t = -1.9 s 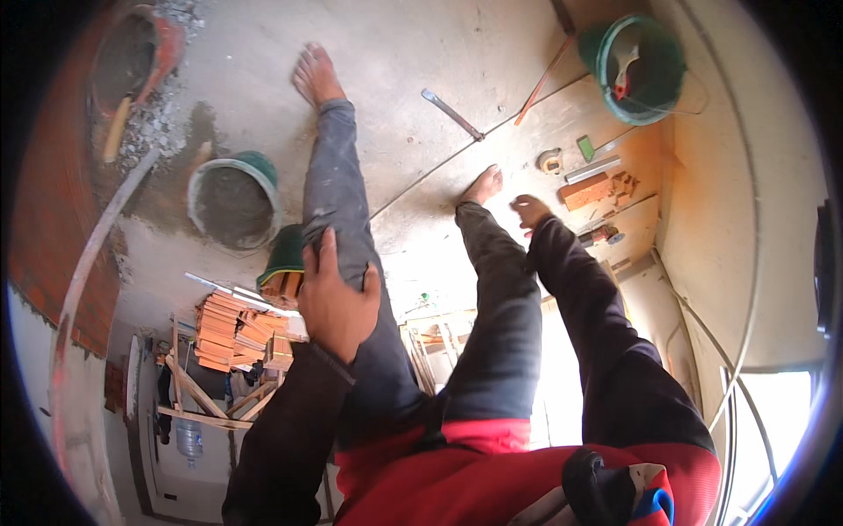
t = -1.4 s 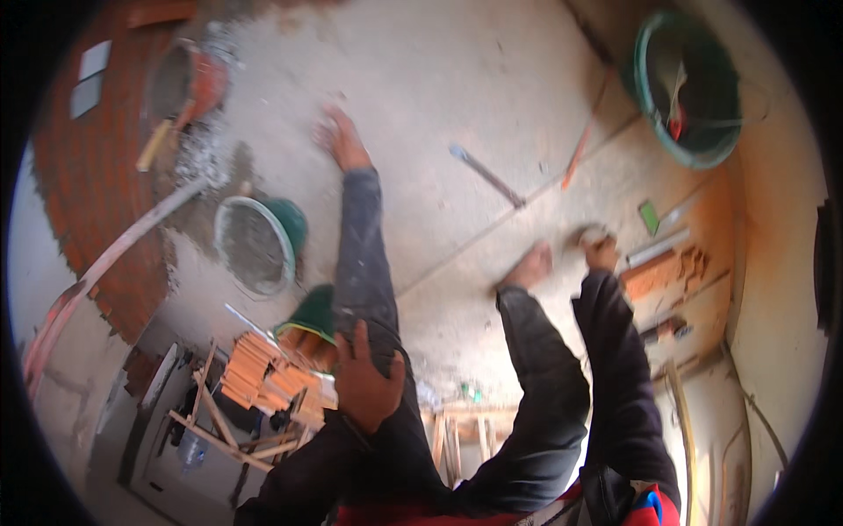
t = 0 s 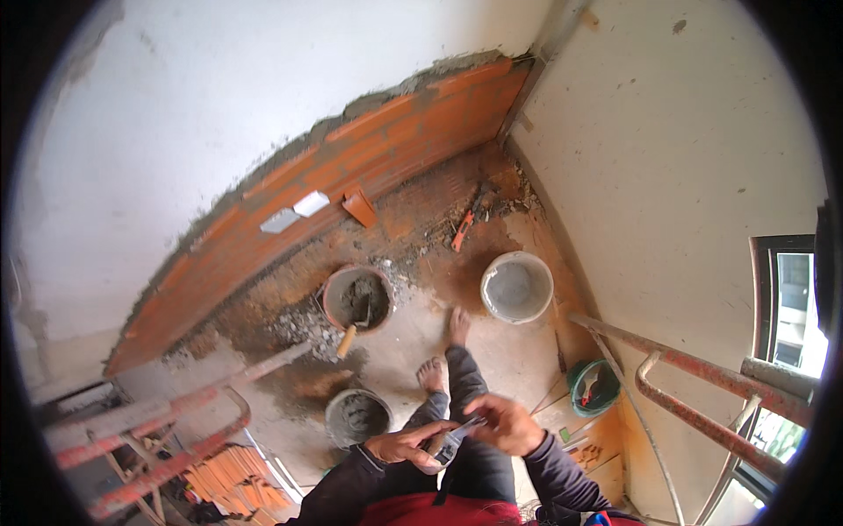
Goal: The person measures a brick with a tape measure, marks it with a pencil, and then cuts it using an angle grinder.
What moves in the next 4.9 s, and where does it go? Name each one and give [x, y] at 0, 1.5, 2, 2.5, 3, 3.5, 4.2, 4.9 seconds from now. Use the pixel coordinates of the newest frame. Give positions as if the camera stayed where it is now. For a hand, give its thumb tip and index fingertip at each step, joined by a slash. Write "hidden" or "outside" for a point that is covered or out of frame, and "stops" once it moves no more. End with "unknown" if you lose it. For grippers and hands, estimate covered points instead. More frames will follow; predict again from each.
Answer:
tape measure: [441, 447] [420, 147] [422, 114] [415, 112] [412, 112] [413, 112] [416, 111] [513, 276]
right hand: [469, 436]/[467, 415] [433, 137]/[422, 136] [438, 112]/[429, 109] [433, 111]/[424, 109] [429, 118]/[421, 115] [429, 119]/[421, 115] [430, 114]/[421, 113] [484, 276]/[477, 279]

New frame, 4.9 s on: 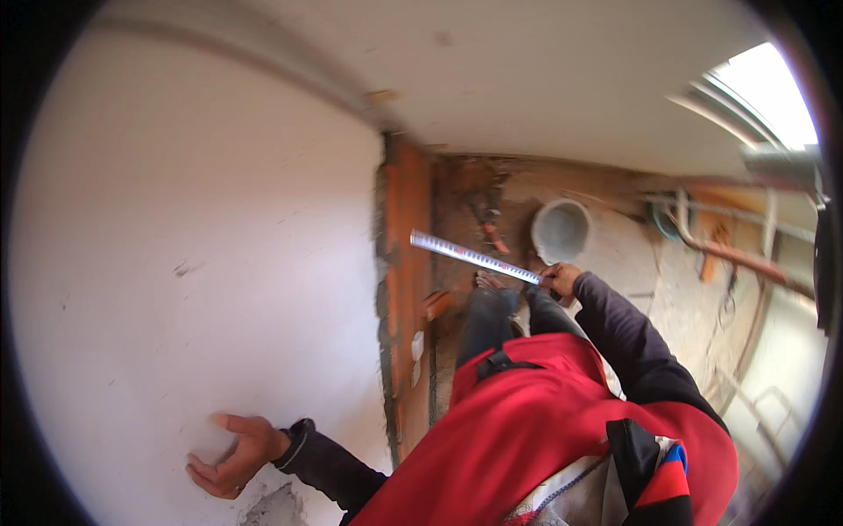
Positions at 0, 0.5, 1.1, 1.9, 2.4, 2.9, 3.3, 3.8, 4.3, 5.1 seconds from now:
tape measure: [552, 285] [609, 388] [615, 394] [670, 408] [679, 390] [678, 409] [690, 418] [664, 458] [628, 480] [624, 488]
left hand: [205, 411]/[187, 454] [207, 428]/[189, 457] [637, 319]/[625, 307] [708, 361]/[703, 371] [689, 379]/[677, 378] [679, 408]/[670, 406] [688, 426]/[685, 416] [661, 462]/[661, 458] [627, 481]/[628, 479] [620, 489]/[623, 485]
right hand: [539, 284]/[537, 286] [602, 378]/[601, 375] [618, 381]/[612, 377] [675, 391]/[665, 388] [688, 385]/[680, 378] [676, 421]/[669, 412] [671, 418]/[660, 411] [652, 444]/[644, 442] [587, 467]/[582, 467] [561, 483]/[559, 486]

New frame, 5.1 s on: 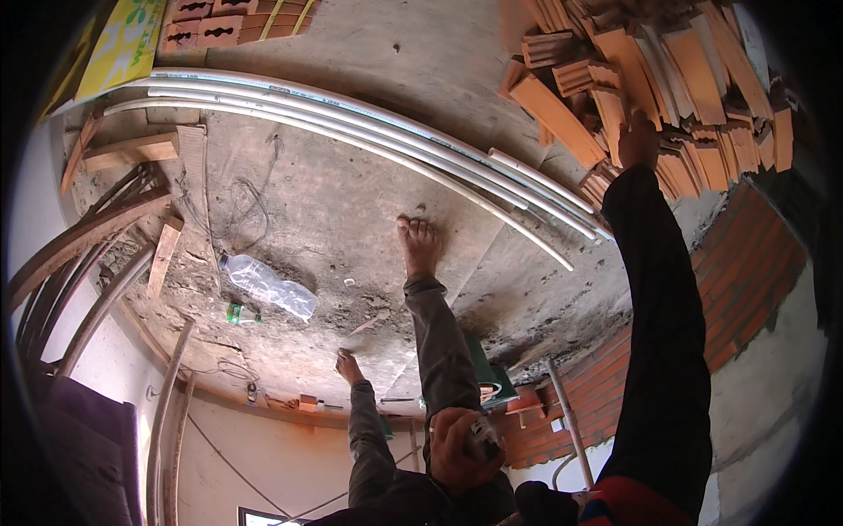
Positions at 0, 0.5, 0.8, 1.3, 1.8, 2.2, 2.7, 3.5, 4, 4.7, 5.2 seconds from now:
tape measure: [485, 441] [500, 430] [515, 430] [503, 427] [409, 427] [361, 421] [379, 436] [316, 458] [325, 447] [331, 428] [296, 410]
thin orange brick slab: hidden [540, 4] outside [419, 187] [349, 352] [350, 386] [289, 416] [302, 403] stops
left hand: [499, 442]/[477, 414] [516, 430]/[491, 406] [531, 424]/[502, 401] [522, 431]/[487, 406] [423, 436]/[395, 412] [358, 424]/[358, 414] [372, 439]/[377, 429] [305, 460]/[317, 449] [316, 450]/[325, 440] [323, 431]/[332, 424] [312, 410]/[314, 408]
right hand: [622, 121]/[634, 115] [546, 24]/[558, 10] [546, 4]/outside [463, 200]/[430, 180] [362, 353]/[369, 336] [365, 389]/[366, 376] [293, 417]/[293, 407] [309, 403]/[310, 397] [295, 385]/[296, 383] [326, 431]/[330, 423] [299, 412]/[297, 405]

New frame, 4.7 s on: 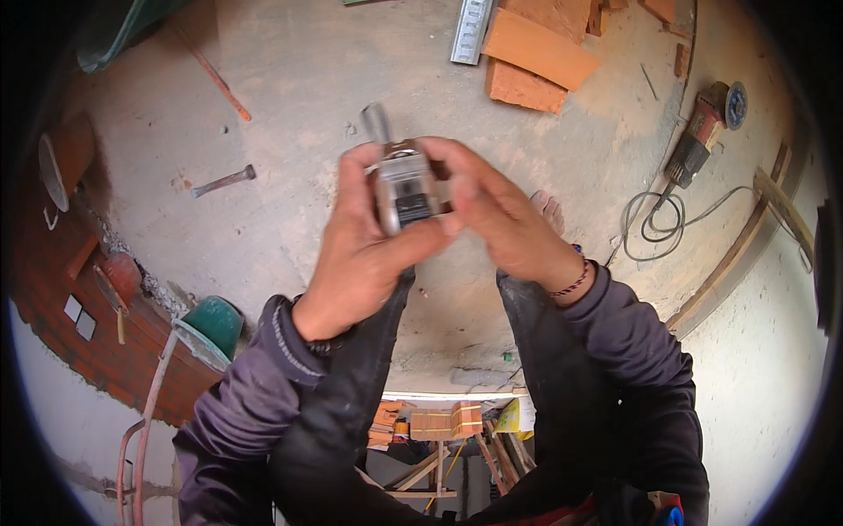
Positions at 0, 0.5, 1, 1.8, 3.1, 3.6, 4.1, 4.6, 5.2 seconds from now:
tape measure: [406, 191] [592, 149] [638, 89] [598, 84] [603, 82] [615, 96] [619, 98] [617, 94] [612, 98]
thin metal marking nail: [649, 82] [649, 82] [649, 82] [649, 82] hidden hidden [673, 67] [566, 82] [564, 68]
left hand: [459, 220]/[399, 159] [514, 106]/[501, 112] [486, 4]/[463, 14] [501, 13]/[483, 4] [546, 30]/[535, 22] [547, 30]/[534, 22] [554, 35]/[538, 23] [545, 26]/[534, 17] [545, 29]/[533, 16]
right hand: [437, 190]/[411, 155] [574, 174]/[575, 137] [618, 100]/[633, 75] [583, 103]/[607, 63] [586, 100]/[609, 52] [634, 75]/[644, 59] [666, 72]/[670, 72] [562, 75]/[548, 78] [560, 67]/[549, 69]

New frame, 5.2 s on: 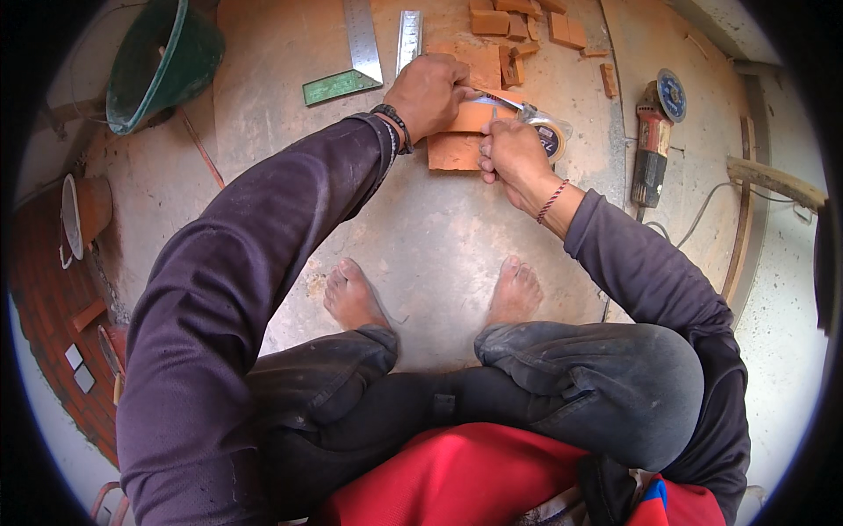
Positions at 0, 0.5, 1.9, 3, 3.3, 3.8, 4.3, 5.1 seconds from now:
tape measure: [544, 137] [547, 133] [505, 226] [485, 241] stops
try square with green handle: [356, 76] [356, 76] [364, 68] [477, 134] stops
thin metal marking nail: [493, 124] [495, 118] hidden [511, 151] [507, 148] [512, 152] stops
left hand: [469, 94]/[457, 86] [470, 92]/[459, 85] [362, 84]/[347, 60] [441, 169]/[436, 129] [440, 158]/[475, 113] [444, 160]/[475, 111] stops
right hand: [490, 125]/[483, 131] [494, 122]/[487, 131] [502, 248]/[504, 203] [468, 150]/[483, 145] [466, 145]/[480, 145] [474, 148]/[484, 150] stops

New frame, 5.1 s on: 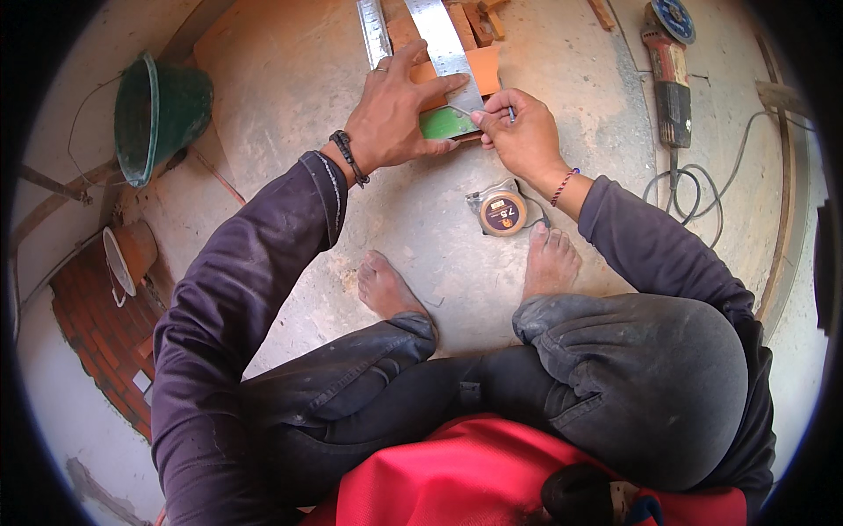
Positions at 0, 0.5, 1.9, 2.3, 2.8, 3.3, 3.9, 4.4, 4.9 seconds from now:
thin metal marking nail: [511, 112] [510, 110] [471, 53] [474, 54] [477, 56] [473, 55] [476, 53] [477, 60] [537, 120]
left hand: [443, 139]/[464, 78] [443, 139]/[458, 81] [444, 137]/[453, 75] [445, 138]/[454, 75] [442, 133]/[455, 76] [444, 132]/[457, 74] [444, 135]/[456, 77] [447, 132]/[458, 76] [446, 143]/[436, 102]
right hand: [472, 115]/[483, 116] [471, 113]/[482, 116] [482, 59]/[486, 58] [504, 118]/[516, 120] [487, 60]/[486, 53] [481, 65]/[488, 65] [489, 59]/[486, 52] [487, 68]/[488, 67] [546, 123]/[544, 122]

